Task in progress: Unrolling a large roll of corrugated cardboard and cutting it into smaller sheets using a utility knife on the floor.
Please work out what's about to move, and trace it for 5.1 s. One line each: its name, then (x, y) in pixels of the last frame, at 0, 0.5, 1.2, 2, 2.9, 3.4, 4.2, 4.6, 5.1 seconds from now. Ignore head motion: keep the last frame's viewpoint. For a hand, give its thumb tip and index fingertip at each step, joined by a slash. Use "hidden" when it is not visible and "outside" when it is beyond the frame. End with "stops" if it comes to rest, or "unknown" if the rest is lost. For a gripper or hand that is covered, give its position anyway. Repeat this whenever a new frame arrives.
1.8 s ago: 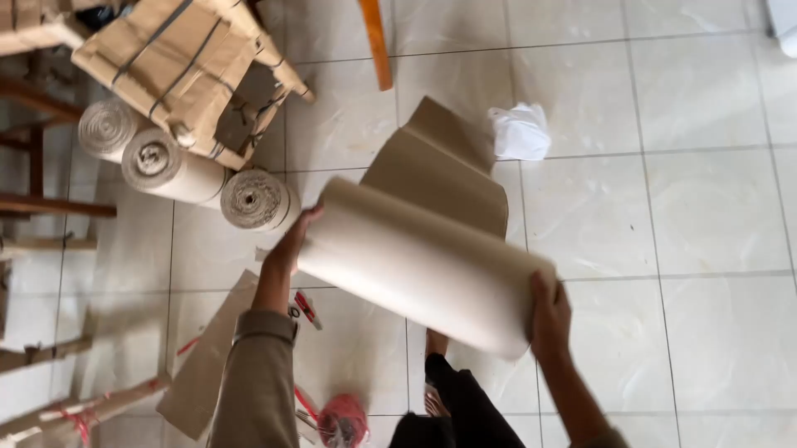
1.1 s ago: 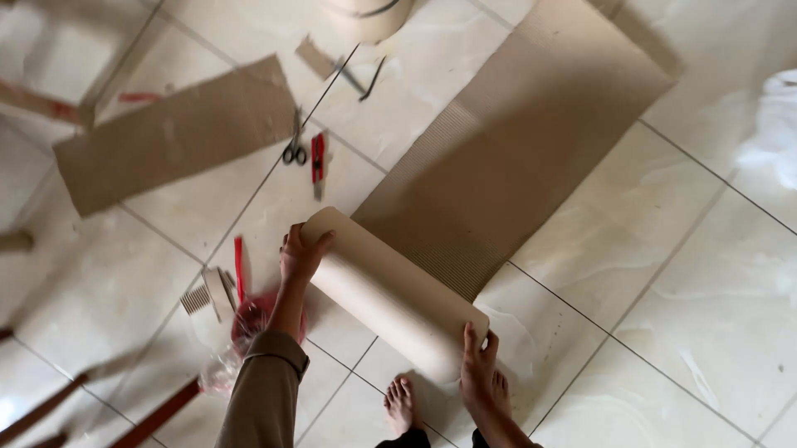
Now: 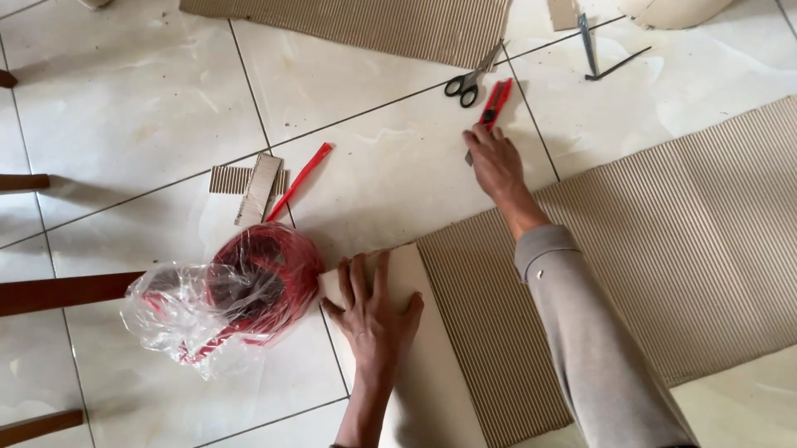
large roll of corrugated cardboard: (405, 358) (410, 347) (458, 282) (463, 277) (472, 266) stops
red utility knife: (491, 115) (574, 226) (667, 241) (609, 304) (571, 207) (557, 199) (555, 195) (543, 198) (536, 202)
left hand: (415, 300)/(384, 255) (414, 298)/(359, 250) (472, 191)/(434, 142) (487, 200)/(454, 145) (513, 203)/(516, 159) (521, 198)/(513, 193) (532, 205)/(528, 176) stops
right hand: (482, 153)/(466, 132) (541, 207)/(546, 185) (633, 208)/(658, 185) (613, 294)/(631, 285) (559, 207)/(584, 174) (551, 201)/(573, 174) (552, 198)/(565, 170) (545, 201)/(552, 170) (542, 207)/(551, 174)

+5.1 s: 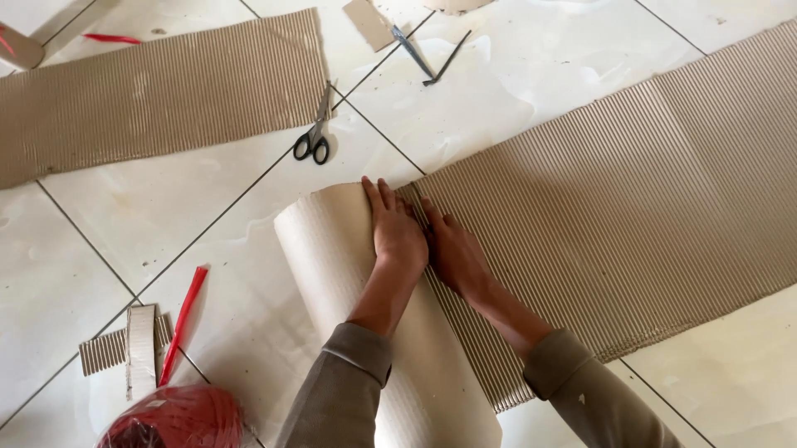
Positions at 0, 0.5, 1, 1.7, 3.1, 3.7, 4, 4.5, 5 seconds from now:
large roll of corrugated cardboard: (384, 330) (372, 335) (343, 346) stops
red utility knife: (430, 227) (431, 224) (430, 225) (414, 233) (407, 232) (404, 233) (404, 235) (410, 238) (419, 254)
left hand: (421, 235)/(407, 210) (412, 256)/(389, 233) (384, 247)/(390, 207) (382, 240)/(389, 206) (384, 241)/(387, 211) (386, 243)/(379, 241) (385, 243)/(380, 247) (387, 241)/(383, 241) (384, 238)/(381, 224)
right hand: (432, 234)/(426, 198) (431, 235)/(426, 197) (426, 233)/(423, 200) (411, 239)/(408, 205) (407, 240)/(403, 207) (403, 243)/(398, 209) (405, 243)/(400, 209) (410, 247)/(406, 215) (418, 261)/(414, 231)

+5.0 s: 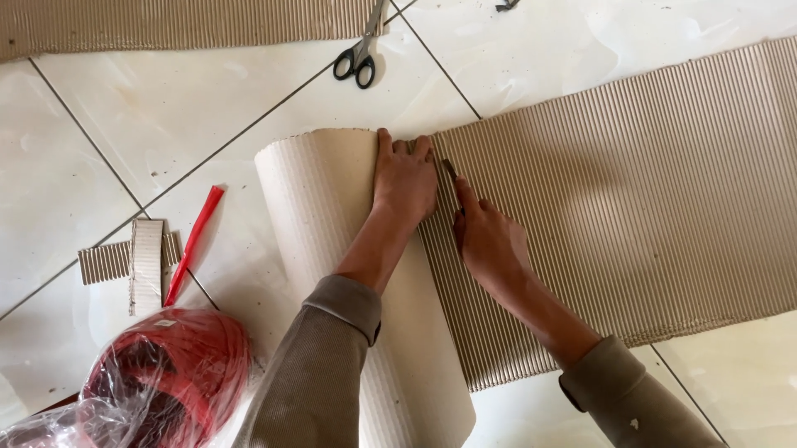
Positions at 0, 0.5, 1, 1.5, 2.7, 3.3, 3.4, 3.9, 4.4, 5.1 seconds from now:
large roll of corrugated cardboard: (361, 289) (366, 293) (363, 337) (354, 347) (350, 348) (348, 343) (348, 341) (352, 336) (362, 405) (371, 435)
red utility knife: (462, 207) (473, 243) (469, 257) (485, 293) (480, 283) (484, 300) (486, 306) (502, 349) (505, 361) (523, 413)
left hand: (422, 184)/(420, 168) (421, 187)/(422, 158) (444, 260)/(437, 227) (433, 251)/(440, 217) (434, 258)/(439, 221) (432, 257)/(439, 219) (431, 255)/(438, 217) (431, 253)/(439, 218) (463, 360)/(463, 317) (459, 344)/(460, 305)
right hand: (460, 214)/(459, 181) (473, 251)/(470, 217) (467, 261)/(464, 223) (480, 290)/(476, 251) (476, 274)/(473, 237) (483, 291)/(479, 257) (483, 299)/(481, 264) (496, 345)/(492, 310) (496, 350)/(493, 314) (512, 402)/(508, 363)

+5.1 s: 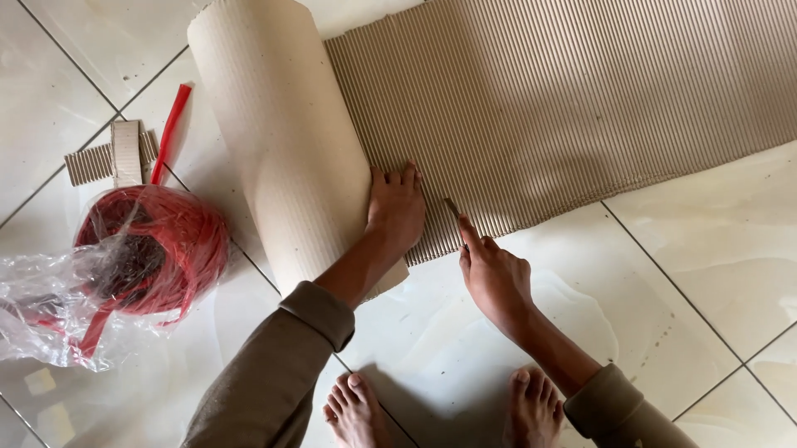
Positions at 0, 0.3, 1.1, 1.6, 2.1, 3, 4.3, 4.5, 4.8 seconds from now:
red utility knife: (468, 243) (466, 242) (487, 289) (519, 305) (528, 305) stops
left hand: (416, 207)/(417, 177) (438, 266)/(432, 229) (426, 267)/(429, 226) (442, 267)/(433, 222) (448, 251)/(448, 240) (429, 231)/(437, 191) (419, 242)/(426, 196) (427, 250)/(435, 198) (438, 249)/(448, 197)
right hand: (467, 253)/(462, 220) (465, 250)/(460, 218) (484, 298)/(479, 264) (520, 325)/(510, 291) (463, 246)/(456, 218) (472, 212)/(442, 192) (441, 253)/(433, 216) (443, 261)/(440, 216) (501, 214)/(504, 181)

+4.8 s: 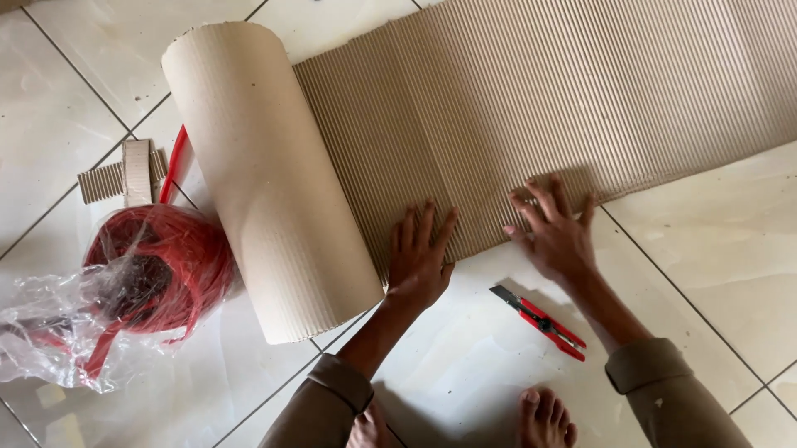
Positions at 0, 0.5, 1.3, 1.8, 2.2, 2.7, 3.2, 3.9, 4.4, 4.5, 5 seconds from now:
red utility knife: (540, 322) (540, 322) (541, 190) (408, 25) (395, 22) (394, 25) (392, 24) (400, 43) (406, 66) (408, 71) (413, 90)
left hand: (447, 263)/(456, 211) (461, 242)/(456, 203) (420, 127)/(407, 89) (401, 61)/(382, 24) stops
right hand: (511, 228)/(514, 194) (531, 254)/(544, 223) (543, 218)/(554, 198) (420, 62)/(418, 23) (411, 61)/(401, 22) (410, 64)/(401, 31) (407, 63)/(399, 29) (417, 75)/(410, 40) (424, 95)/(418, 61) (426, 98)/(421, 65) (429, 113)/(424, 82)

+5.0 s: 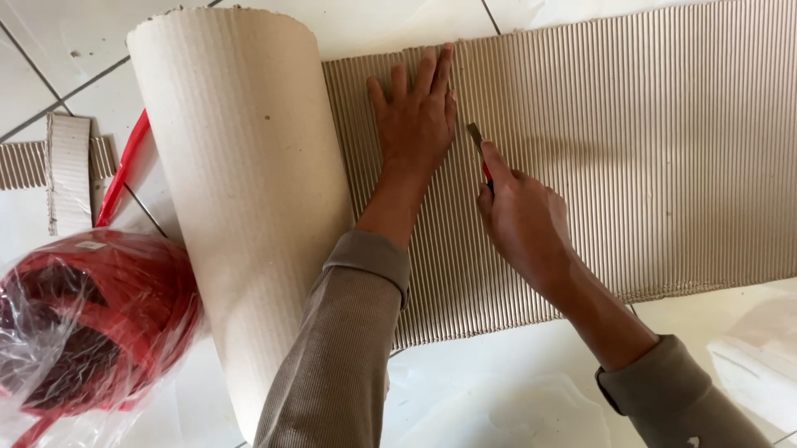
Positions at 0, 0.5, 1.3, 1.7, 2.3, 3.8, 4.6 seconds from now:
red utility knife: (487, 172) (492, 207) (487, 226) (491, 246) (496, 266) (500, 310) (514, 351)
left hand: (453, 91)/(447, 45) (443, 152)/(449, 90) (458, 195)/(460, 143) (457, 193)/(463, 143) (462, 198)/(464, 142) (463, 190)/(464, 132) (462, 183)/(464, 127)
right hand: (486, 186)/(487, 144) (489, 212)/(490, 175) (485, 235)/(485, 193) (490, 256)/(490, 212) (491, 273)/(501, 232) (495, 320)/(502, 278) (513, 359)/(514, 322)

